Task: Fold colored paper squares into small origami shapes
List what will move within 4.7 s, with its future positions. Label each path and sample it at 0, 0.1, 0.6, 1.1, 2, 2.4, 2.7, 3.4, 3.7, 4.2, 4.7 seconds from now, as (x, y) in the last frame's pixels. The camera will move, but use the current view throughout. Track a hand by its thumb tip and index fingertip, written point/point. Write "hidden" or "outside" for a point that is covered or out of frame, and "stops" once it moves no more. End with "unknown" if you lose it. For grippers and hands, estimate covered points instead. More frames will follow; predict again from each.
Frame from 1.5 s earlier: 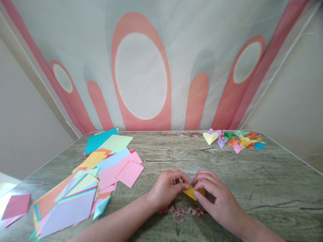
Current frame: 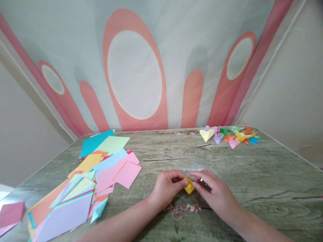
yellow folded origami paper: (189, 186) (189, 185) (189, 184) (191, 185) (188, 184) (192, 186) (189, 177) (190, 181) (191, 183) (192, 184) (189, 181)
left hand: (189, 182)/(190, 181) (189, 181)/(189, 181) (188, 180)/(188, 181) (189, 184)/(191, 187) (186, 181)/(185, 184) (191, 185)/(188, 186) (184, 175)/(181, 178) (186, 180)/(183, 182) (189, 179)/(185, 181) (191, 181)/(186, 180) (190, 179)/(184, 179)
right hand: (195, 184)/(190, 177) (195, 183)/(191, 179) (196, 182)/(193, 183) (195, 184)/(194, 185) (200, 177)/(196, 179) (195, 183)/(195, 187) (196, 181)/(196, 184) (193, 189)/(194, 191) (195, 183)/(192, 188) (197, 179)/(196, 179) (195, 186)/(192, 182)

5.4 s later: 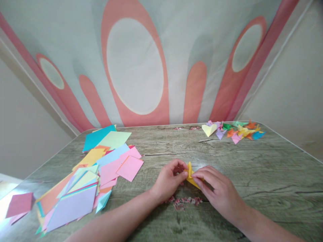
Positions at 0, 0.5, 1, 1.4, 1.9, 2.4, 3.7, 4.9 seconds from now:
left hand: (192, 174)/(187, 171) (191, 177)/(191, 175) (187, 174)/(189, 174) (188, 175)/(189, 176) (188, 176)/(188, 177) (188, 173)/(184, 176) (190, 171)/(186, 172) (191, 171)/(186, 171)
right hand: (198, 180)/(193, 179) (198, 178)/(194, 172) (199, 175)/(196, 171) (198, 175)/(198, 175) (198, 175)/(198, 177) (204, 171)/(202, 170) (196, 178)/(194, 183) (196, 183)/(192, 178)

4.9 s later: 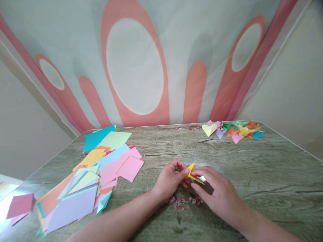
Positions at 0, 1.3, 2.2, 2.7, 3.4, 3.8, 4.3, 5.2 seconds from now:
yellow folded origami paper: (193, 173) (192, 174) (193, 179) (190, 171) (192, 177) (192, 178) (196, 183) (192, 184)
left hand: (191, 170)/(186, 171) (193, 174)/(188, 173) (191, 178)/(192, 180) (190, 170)/(184, 172) (189, 172)/(189, 171) (190, 172)/(189, 173) (195, 178)/(194, 176) (191, 182)/(193, 184)
right hand: (196, 183)/(192, 177) (198, 175)/(197, 174) (198, 176)/(199, 179) (198, 179)/(197, 173) (196, 178)/(194, 180) (195, 179)/(196, 180) (195, 179)/(195, 172) (195, 179)/(192, 179)

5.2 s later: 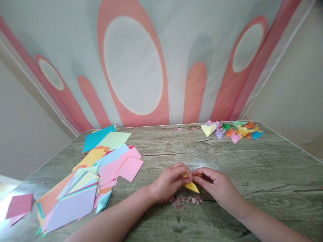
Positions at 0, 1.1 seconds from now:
yellow folded origami paper: (191, 184) (190, 174)
left hand: (191, 181)/(192, 183) (188, 174)/(187, 174)
right hand: (194, 179)/(192, 179) (198, 175)/(196, 174)

